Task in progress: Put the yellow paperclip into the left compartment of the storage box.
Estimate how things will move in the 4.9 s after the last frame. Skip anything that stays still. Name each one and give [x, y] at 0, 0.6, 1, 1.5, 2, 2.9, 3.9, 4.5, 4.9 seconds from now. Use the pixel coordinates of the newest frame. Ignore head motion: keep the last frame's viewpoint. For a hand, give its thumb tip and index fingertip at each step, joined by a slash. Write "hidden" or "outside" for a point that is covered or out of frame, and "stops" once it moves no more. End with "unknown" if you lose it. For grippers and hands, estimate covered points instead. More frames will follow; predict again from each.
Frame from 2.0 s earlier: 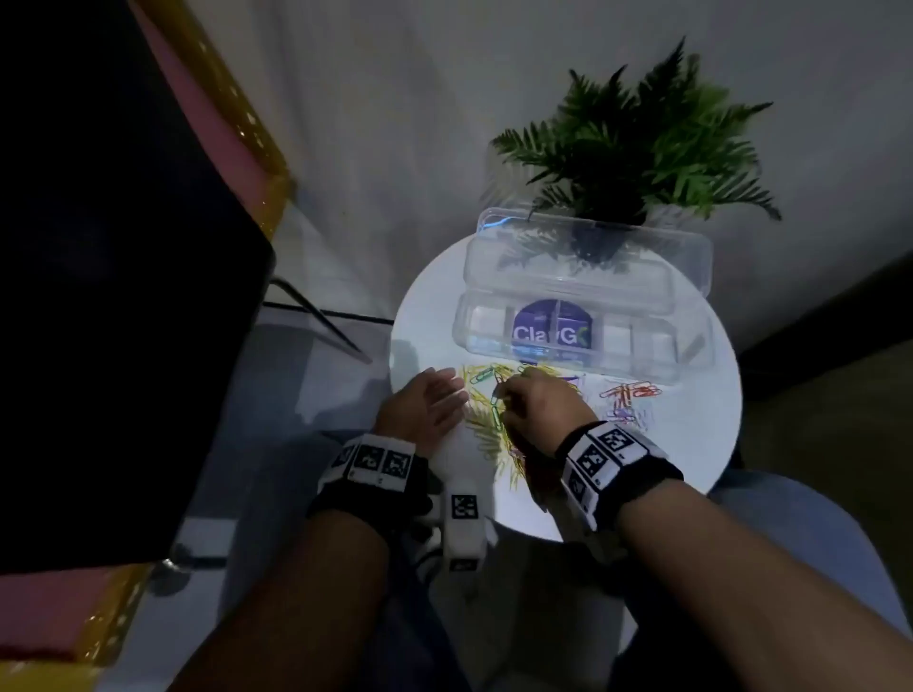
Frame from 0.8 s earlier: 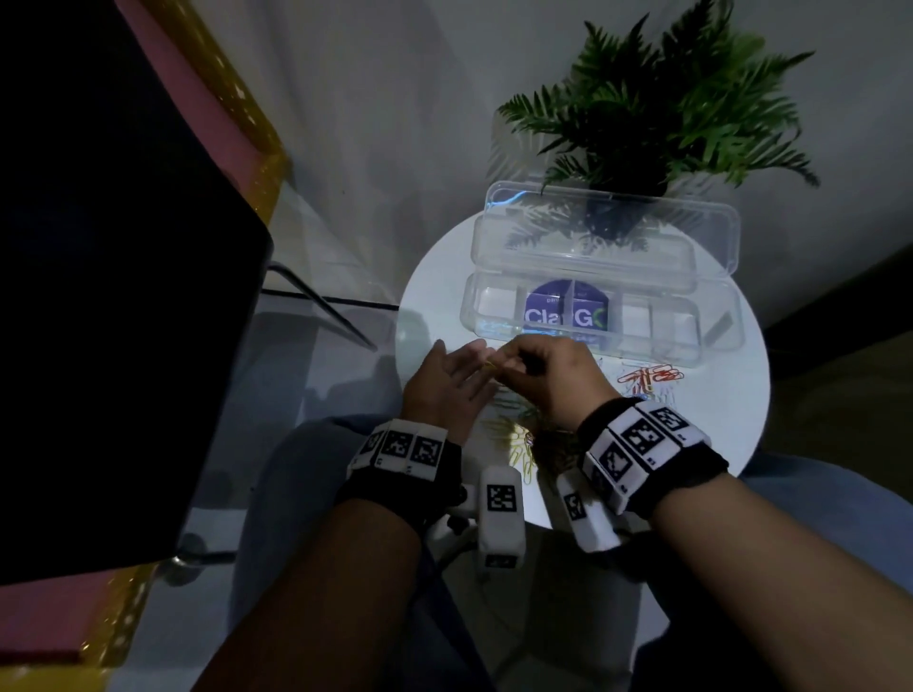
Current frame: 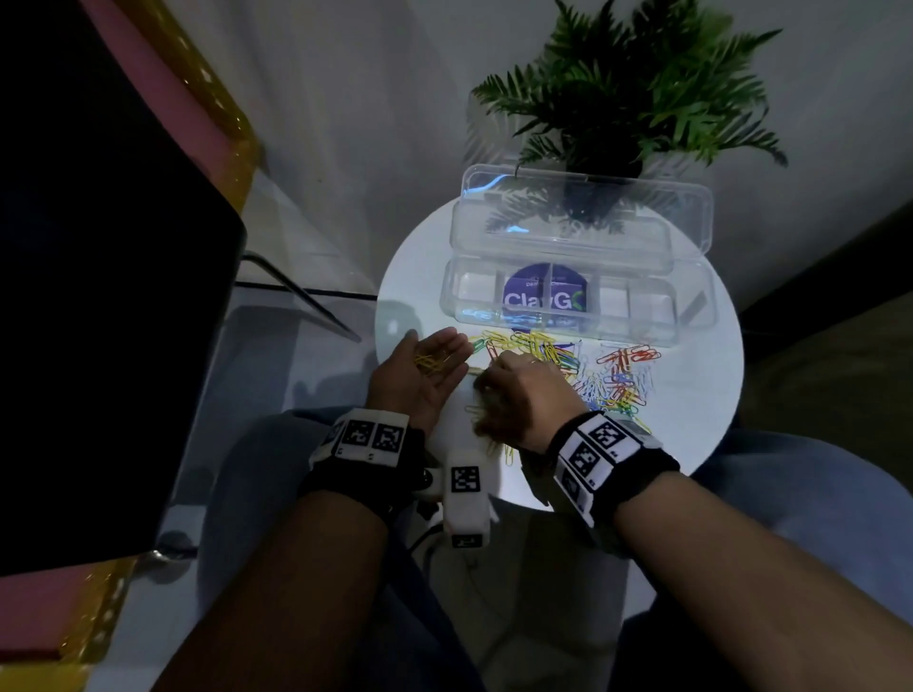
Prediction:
bunch of yellow paperclips: [432, 362] [424, 360] [448, 355] [453, 356] [451, 358] [463, 359] [405, 350] [414, 355] [440, 355]
left hand: [415, 332]/[454, 335] [402, 331]/[441, 331] [465, 342]/[487, 329] [444, 330]/[484, 329] [440, 331]/[477, 330] [450, 332]/[491, 332] [390, 326]/[424, 318] [397, 331]/[437, 325] [427, 326]/[463, 321]
right hand: [473, 425]/[479, 386] [502, 377]/[490, 370] [460, 354]/[443, 342] [570, 339]/[556, 335] [536, 348]/[532, 333] [543, 339]/[547, 332] [457, 363]/[443, 347] [474, 372]/[477, 370] [453, 327]/[446, 331]

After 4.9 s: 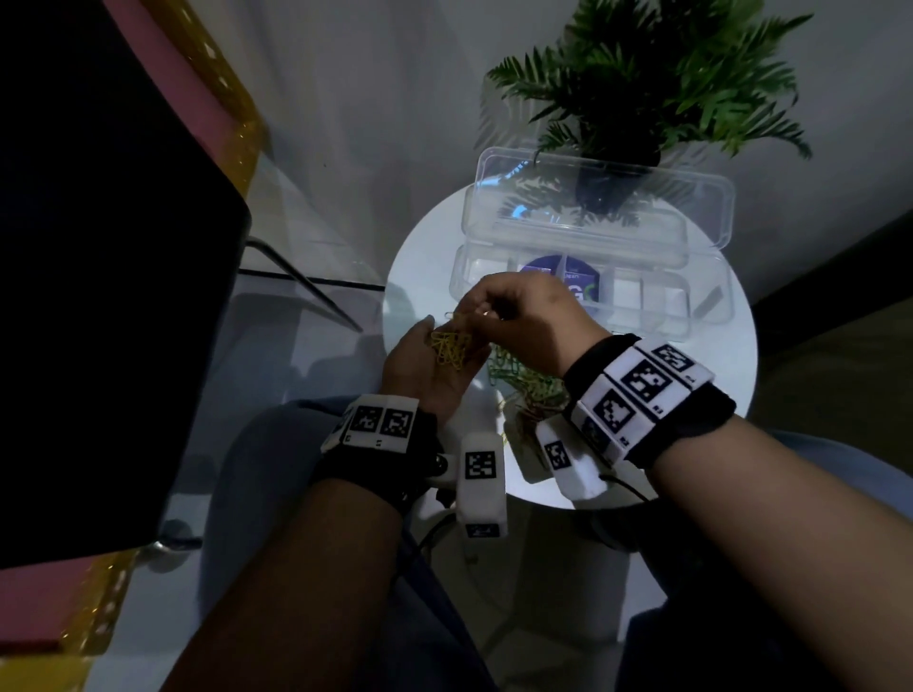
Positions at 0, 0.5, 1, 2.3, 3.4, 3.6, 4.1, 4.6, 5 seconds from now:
bunch of yellow paperclips: [451, 347] [429, 342] [410, 340] [431, 341] [433, 341] [434, 342] [443, 339] [467, 340] [463, 343]
left hand: [438, 317]/[476, 313] [416, 316]/[455, 310] [391, 318]/[427, 309] [413, 317]/[454, 308] [419, 316]/[460, 312] [418, 317]/[459, 314] [424, 317]/[464, 313] [479, 313]/[512, 308] [448, 318]/[490, 314]
right hand: [467, 319]/[460, 322] [495, 309]/[486, 307] [459, 348]/[465, 347] [502, 341]/[487, 337] [484, 367]/[485, 370] [488, 351]/[493, 367] [507, 328]/[500, 335] [482, 330]/[465, 314] [546, 343]/[547, 349]

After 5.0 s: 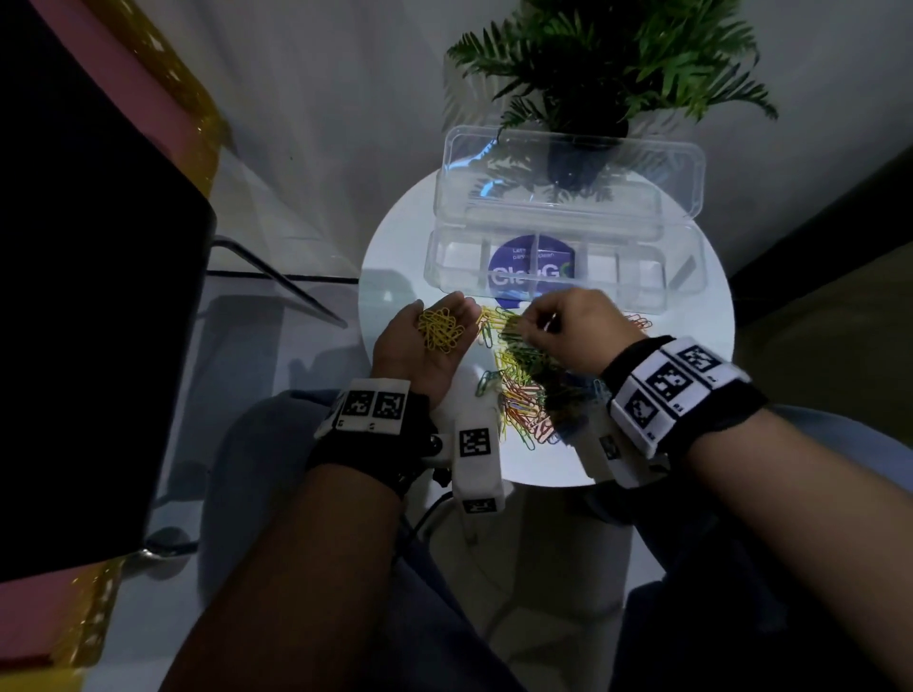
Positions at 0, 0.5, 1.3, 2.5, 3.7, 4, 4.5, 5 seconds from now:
bunch of yellow paperclips: [439, 330] [440, 329] [436, 329] [462, 336] [465, 264] stops
left hand: [423, 305]/[463, 298] [426, 306]/[465, 302] [421, 307]/[459, 302] [458, 303]/[495, 297] [488, 322]/[491, 321] [498, 430]/[492, 380] [469, 385]/[468, 369] [447, 319]/[454, 331]
right hand: [522, 325]/[524, 331] [527, 343]/[521, 345] [508, 347]/[513, 345] [469, 316]/[461, 309] [539, 336]/[533, 339] [538, 357]/[522, 349] [514, 382]/[510, 378] [514, 346]/[517, 353]

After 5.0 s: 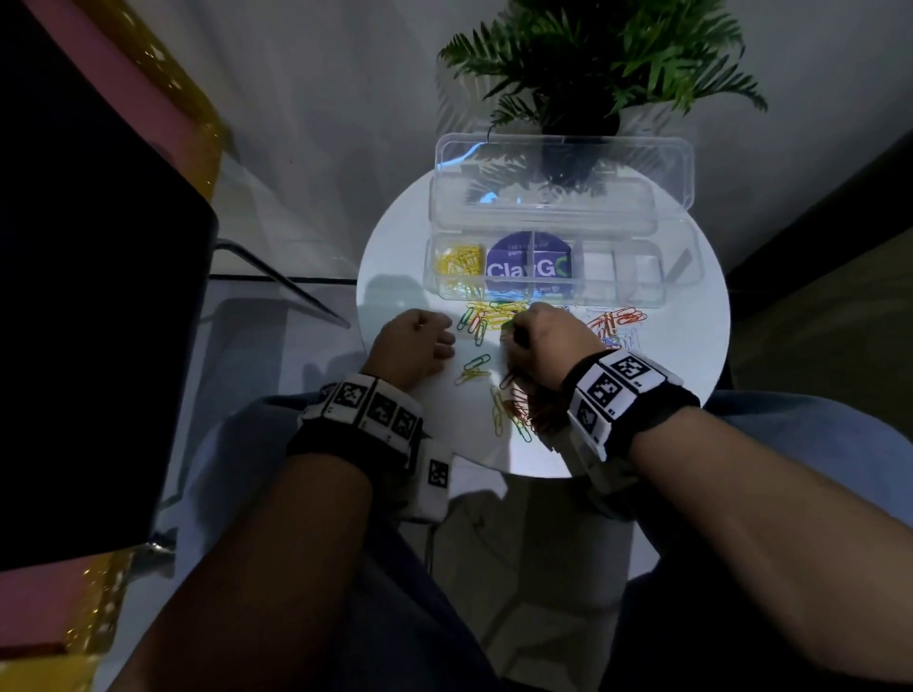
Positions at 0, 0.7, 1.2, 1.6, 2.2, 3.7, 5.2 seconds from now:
bunch of yellow paperclips: hidden [400, 342] [414, 335] [423, 324] [410, 322] [438, 318] [430, 324]
left hand: [443, 315]/[450, 326] [398, 312]/[438, 314] [413, 304]/[460, 304] [418, 297]/[460, 297] [404, 295]/[445, 291] [435, 292]/[475, 289] [423, 294]/[464, 293]
right hand: [510, 340]/[513, 348] [469, 380]/[465, 369] [465, 358]/[478, 358] [477, 360]/[474, 351] [480, 369]/[469, 343] [482, 286]/[478, 280] [499, 331]/[497, 327]

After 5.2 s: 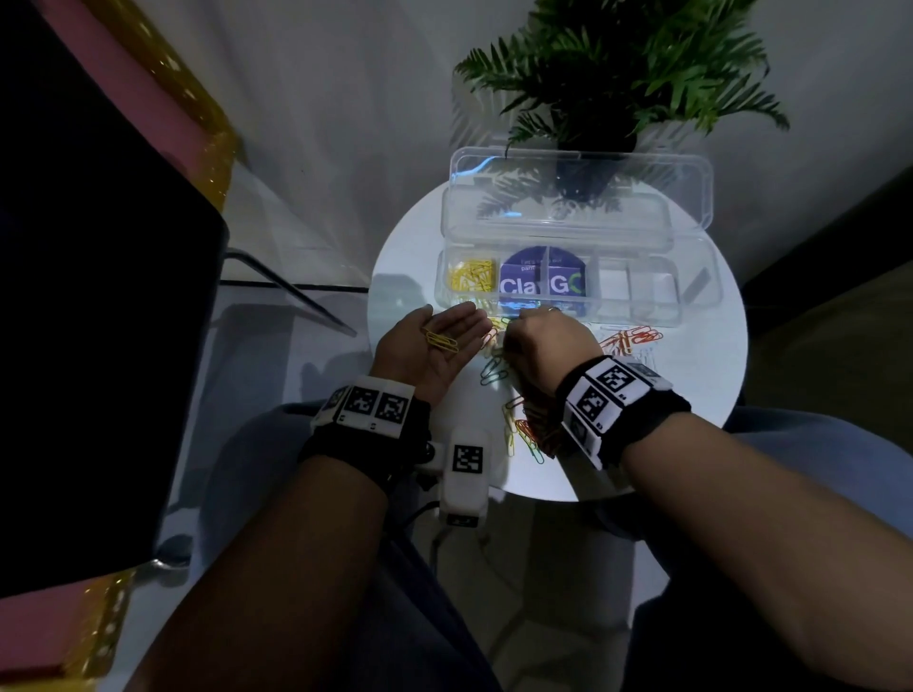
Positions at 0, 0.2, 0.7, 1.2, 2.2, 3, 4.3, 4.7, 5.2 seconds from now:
bunch of yellow paperclips: [442, 341] [441, 342] [446, 342] [469, 342] [447, 336] [448, 335] [420, 334] stops
left hand: [436, 310]/[477, 311] [434, 311]/[475, 311] [437, 312]/[485, 311] [466, 314]/[503, 313] [445, 304]/[487, 306] [445, 306]/[490, 308] [414, 308]/[454, 306] [420, 307]/[463, 308] [421, 307]/[458, 305]
right hand: [512, 348]/[509, 344] [516, 347]/[510, 347] [512, 335]/[516, 334] [484, 324]/[484, 318] [570, 334]/[551, 331] [519, 355]/[519, 351] [514, 350]/[499, 344] [510, 343]/[498, 333] [488, 340]/[481, 330]

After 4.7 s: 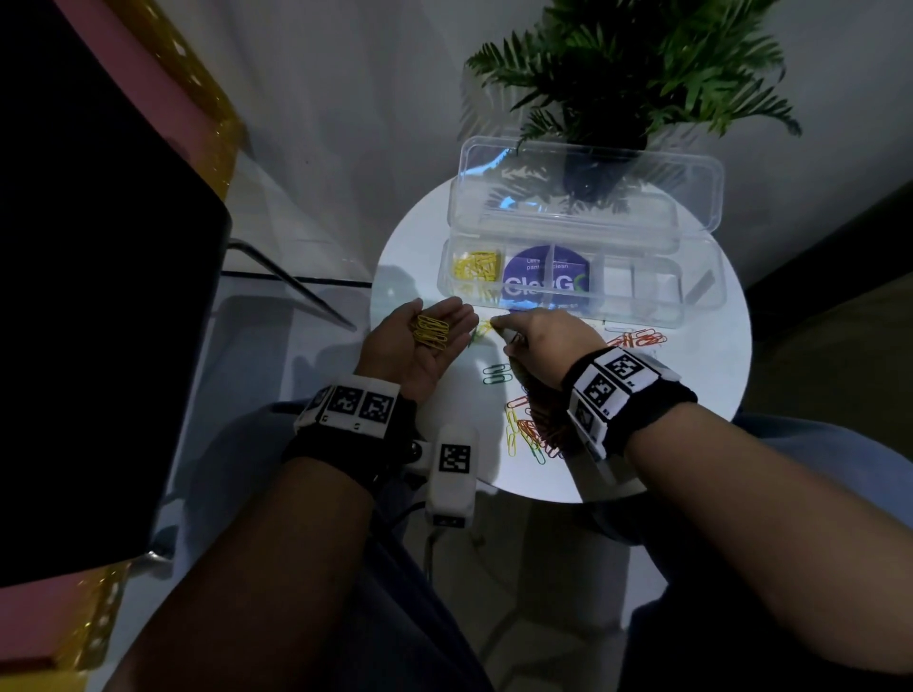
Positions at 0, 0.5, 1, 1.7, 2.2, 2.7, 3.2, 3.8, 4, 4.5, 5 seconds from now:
bunch of yellow paperclips: [431, 331] [432, 329] [437, 330] [450, 330] [458, 234] [482, 267] stops
few yellow paperclips: hidden hidden hidden hidden hidden hidden hidden [520, 343] [493, 348] [457, 341] [451, 339]
left hand: [425, 304]/[469, 305] [426, 303]/[464, 302] [431, 303]/[470, 301] [457, 302]/[490, 297] [448, 189]/[470, 208] [498, 286]/[500, 276] [501, 317]/[510, 309] [480, 320]/[520, 330] [491, 321]/[526, 327] [448, 310]/[489, 310] [444, 308]/[485, 310]
right hand: [514, 343]/[502, 332] [492, 339]/[485, 328] [507, 336]/[501, 336] [469, 308]/[455, 304] [552, 330]/[547, 337] [566, 375]/[561, 376] [548, 352]/[546, 346] [531, 347]/[533, 350] [512, 349]/[499, 333] [549, 343]/[545, 346] [525, 352]/[511, 339]

